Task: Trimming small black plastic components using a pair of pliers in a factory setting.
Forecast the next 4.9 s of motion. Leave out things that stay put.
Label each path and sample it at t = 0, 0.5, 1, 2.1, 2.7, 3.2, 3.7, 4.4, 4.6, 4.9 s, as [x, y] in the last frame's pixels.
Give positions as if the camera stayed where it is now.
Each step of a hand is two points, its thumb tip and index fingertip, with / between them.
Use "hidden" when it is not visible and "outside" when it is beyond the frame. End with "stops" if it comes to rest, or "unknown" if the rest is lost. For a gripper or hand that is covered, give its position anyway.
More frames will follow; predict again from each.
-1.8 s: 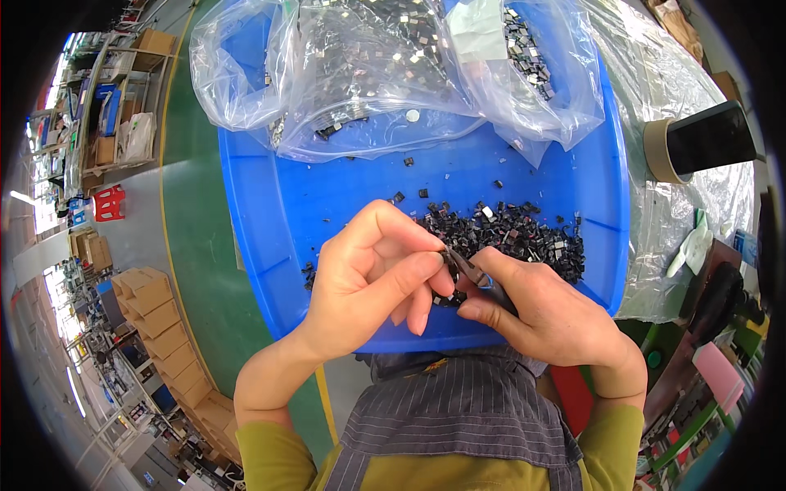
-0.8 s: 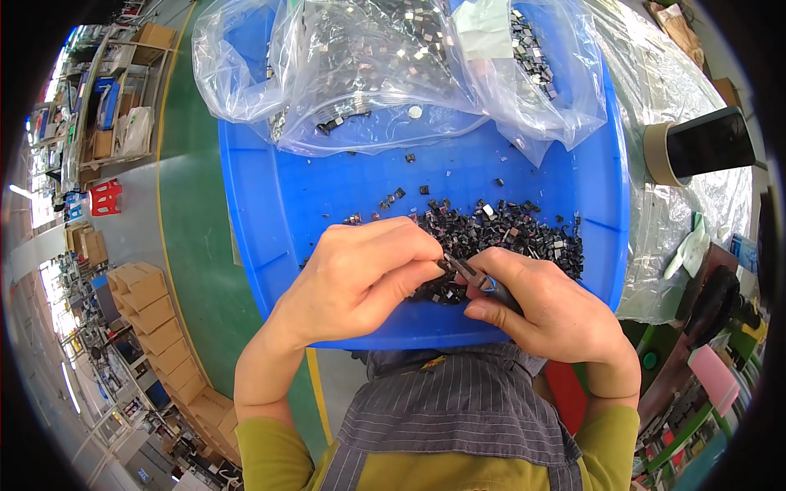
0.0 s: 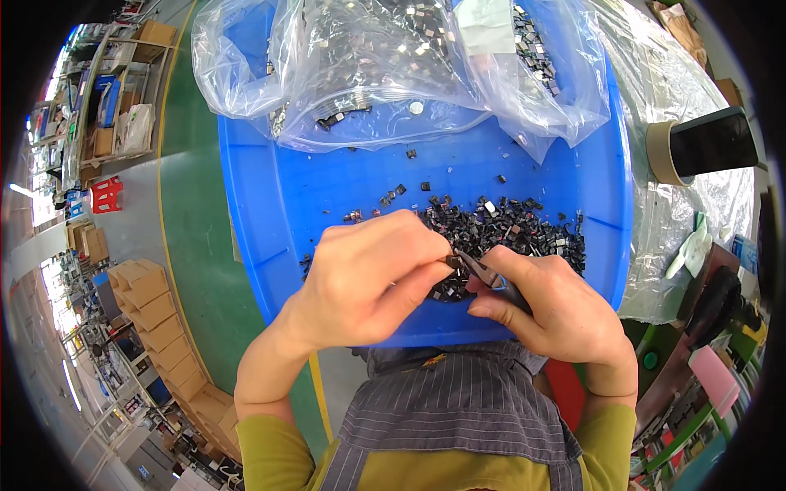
dark-handled cutting pliers: [493, 280] [490, 275] [494, 256] [489, 285] [492, 277] [522, 244] [487, 267] [488, 266] [490, 266] [488, 273]
small black plastic component: [452, 261] [451, 263] [439, 241] [445, 260] [448, 259] [424, 267] [430, 233] [435, 239] [438, 236] [432, 235]
left hand: [446, 271]/[441, 255] [427, 239]/[470, 215] [424, 247]/[441, 213] [438, 271]/[452, 231] [445, 266]/[441, 249] [427, 273]/[425, 259] [417, 237]/[437, 220] [416, 248]/[433, 220] [420, 246]/[428, 219] [413, 242]/[418, 217]
right hand: [473, 309]/[489, 278] [473, 300]/[488, 274] [482, 277]/[489, 246] [470, 319]/[471, 284] [475, 305]/[488, 286] [492, 266]/[510, 249] [487, 280]/[487, 250] [495, 275]/[490, 248] [496, 275]/[491, 248] [499, 286]/[490, 256]

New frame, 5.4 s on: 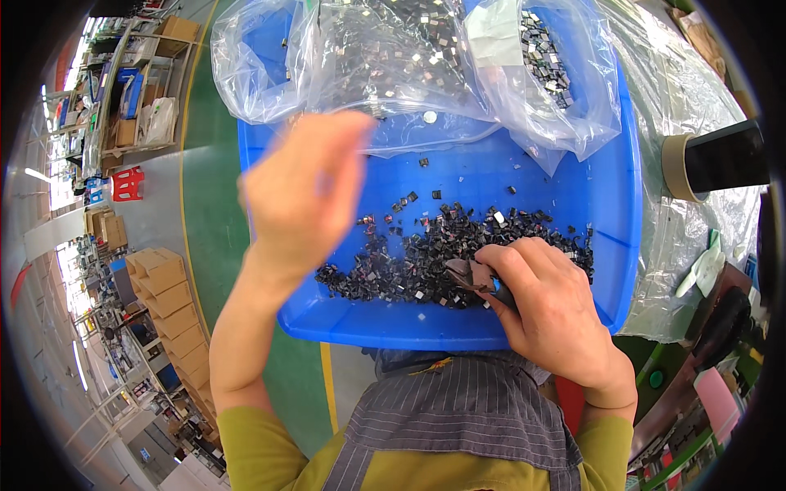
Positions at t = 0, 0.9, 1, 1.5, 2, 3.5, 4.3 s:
dark-handled cutting pliers: [488, 281] [487, 265] [489, 265] [513, 246] [523, 252] [515, 271] [522, 271]
small black plastic component: hidden hidden hidden [452, 213] [434, 214] [480, 258] [486, 266]
left hand: [356, 143]/[360, 115] [364, 124]/[374, 107] [365, 122]/[370, 108] [452, 207]/[452, 185] [427, 222]/[417, 201] [459, 258]/[466, 240] [465, 263]/[470, 249]
right hand: [500, 294]/[489, 259] [486, 280]/[492, 251] [487, 280]/[490, 249] [499, 267]/[505, 233] [500, 267]/[501, 229] [485, 290]/[479, 227] [489, 286]/[485, 219]

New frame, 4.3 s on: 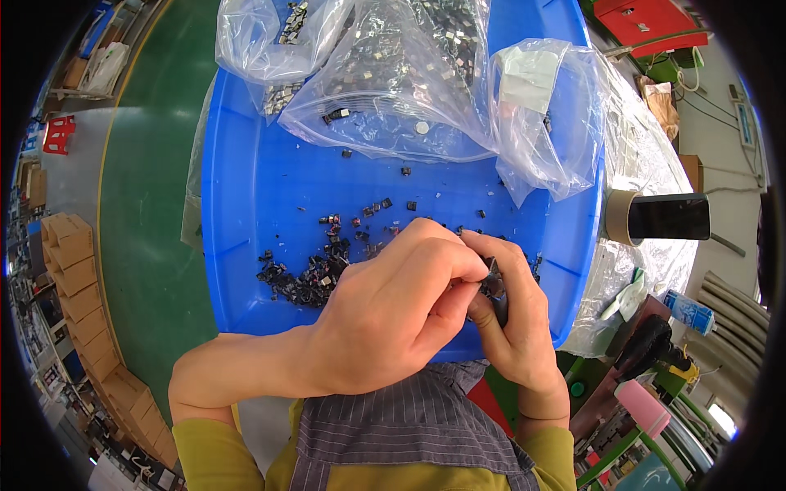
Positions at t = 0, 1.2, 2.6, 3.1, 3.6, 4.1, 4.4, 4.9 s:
dark-handled cutting pliers: [495, 288] [490, 283] [487, 292] [470, 294] [474, 280] [468, 274] [467, 275] [461, 278]
small black plastic component: [484, 282] [477, 270] [482, 277] [467, 268] [446, 259] [441, 254] [443, 258] [437, 266]
left hand: [457, 277]/[476, 266] [459, 275]/[469, 253] [471, 281]/[482, 226] [447, 260]/[458, 244] [435, 259]/[449, 237] [437, 262]/[439, 228] [440, 270]/[440, 231] [431, 276]/[442, 237]
right hand: [457, 300]/[468, 238] [455, 292]/[468, 252] [457, 313]/[463, 289] [449, 314]/[456, 289] [457, 295]/[468, 262] [475, 293]/[478, 247] [475, 292]/[479, 242] [470, 297]/[474, 249]

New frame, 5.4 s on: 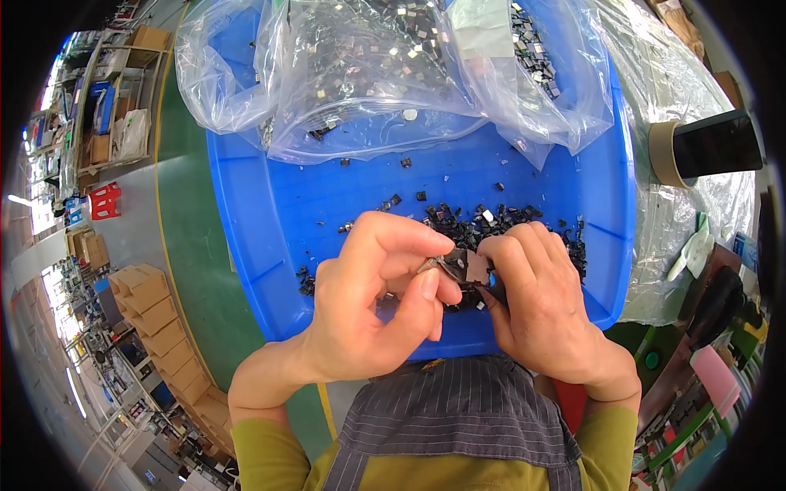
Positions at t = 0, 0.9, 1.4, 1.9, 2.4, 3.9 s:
right hand: [493, 292]/[484, 254] [493, 278]/[486, 230] [490, 280]/[485, 235] [493, 282]/[488, 245] [476, 295]/[481, 266] [483, 293]/[479, 253]

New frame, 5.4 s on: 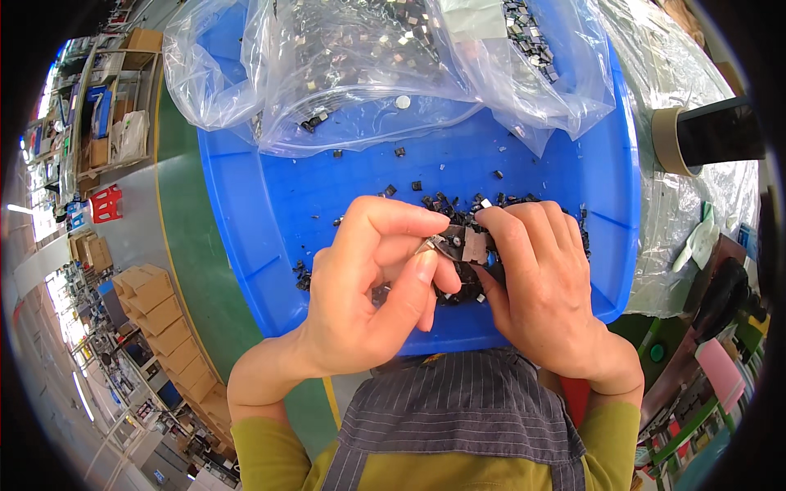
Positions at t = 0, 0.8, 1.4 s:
dark-handled cutting pliers: [476, 248] [479, 258] [472, 269]
small black plastic component: [429, 244] [432, 250] [439, 257]
right hand: [492, 266]/[487, 215] [490, 282]/[485, 248] [469, 292]/[471, 260]

